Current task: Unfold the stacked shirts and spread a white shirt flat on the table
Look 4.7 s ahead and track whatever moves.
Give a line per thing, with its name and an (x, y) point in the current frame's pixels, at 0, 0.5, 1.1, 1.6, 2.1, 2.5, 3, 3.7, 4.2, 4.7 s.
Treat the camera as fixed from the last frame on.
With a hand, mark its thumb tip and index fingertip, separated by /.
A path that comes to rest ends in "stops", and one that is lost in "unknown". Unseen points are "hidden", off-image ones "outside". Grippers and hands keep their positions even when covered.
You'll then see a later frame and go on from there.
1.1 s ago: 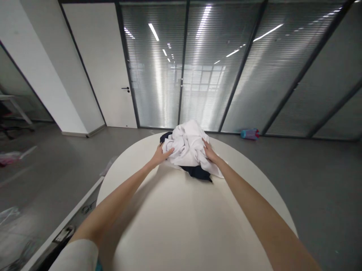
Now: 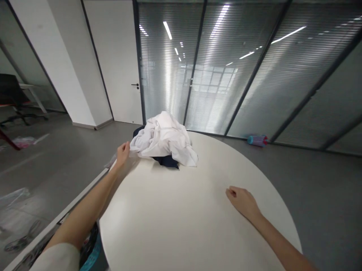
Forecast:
white button-up shirt: (166, 139) (166, 139) (166, 139) (166, 139) (166, 139) (166, 139) (166, 139) (164, 138) (166, 137) (277, 130)
left hand: (130, 142)/(131, 148) (135, 145)/(135, 150) (129, 142)/(128, 144) (181, 240)/(198, 211) (176, 242)/(192, 211) unknown
right hand: (227, 188)/(233, 197) (228, 190)/(229, 198) (228, 190)/(231, 199) (212, 238)/(200, 204) (209, 249)/(196, 210) unknown

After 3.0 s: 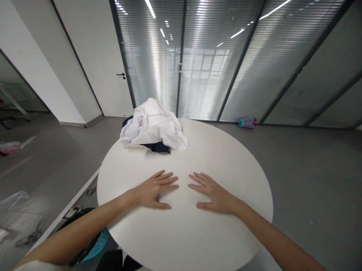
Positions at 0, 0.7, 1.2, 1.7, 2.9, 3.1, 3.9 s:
white button-up shirt: (153, 125) (152, 125) (155, 124) (239, 98) (194, 195) (195, 199) (183, 208)
left hand: (169, 207)/(178, 188) (163, 185)/(156, 192) (163, 181)/(156, 188) (160, 172)/(163, 162) (144, 210)/(150, 198) outside/(167, 241) (107, 221)/(119, 225)
right hand: (198, 202)/(190, 185) (164, 125)/(170, 113) (164, 113)/(165, 108) (250, 99)/(255, 83) (276, 176)/(273, 178) (263, 161)/(249, 156) (143, 177)/(142, 177)

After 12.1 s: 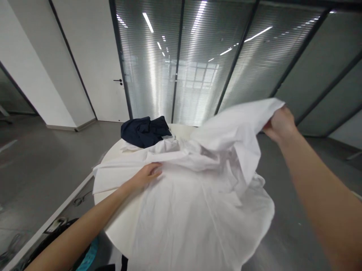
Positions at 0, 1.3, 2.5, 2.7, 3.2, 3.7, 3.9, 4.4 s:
pinkish-white button-up shirt: (218, 143) (188, 178) (199, 165) (218, 133) hidden (208, 258) (187, 217) (190, 203)
left hand: (163, 172)/(164, 167) (144, 157)/(142, 158) (165, 147)/(161, 144) (182, 127)/(171, 109) unknown
right hand: (270, 100)/(252, 106) (265, 188)/(266, 188) (246, 146)/(240, 148) (268, 118)/(278, 99) unknown

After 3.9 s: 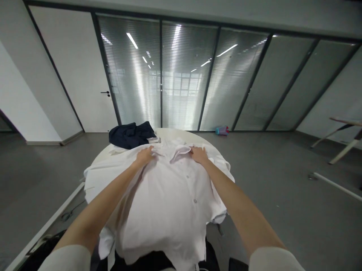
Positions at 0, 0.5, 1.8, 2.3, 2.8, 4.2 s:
pinkish-white button-up shirt: (170, 199) (173, 189) (185, 188) (185, 183) (182, 184) (153, 193)
left hand: (156, 156)/(155, 147) (163, 143)/(162, 146) (188, 150)/(187, 146) (188, 150)/(186, 145) (187, 149)/(186, 146) (68, 172)/(62, 180)

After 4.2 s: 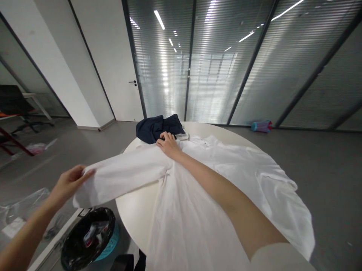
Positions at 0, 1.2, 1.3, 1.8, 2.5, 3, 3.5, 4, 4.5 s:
pinkish-white button-up shirt: (184, 211) (203, 238) stops
navy shirt: (158, 126) (203, 69) (212, 58) (200, 178) (217, 199) (227, 156) (227, 148) (230, 173) (230, 157)
left hand: (97, 170)/(93, 176) (140, 179)/(140, 172) (141, 176)/(141, 170) (169, 172)/(162, 155) (172, 157)/(170, 147) (165, 112)/(160, 113) (180, 144)/(172, 139) (210, 141)/(211, 137) (195, 152)/(180, 138)

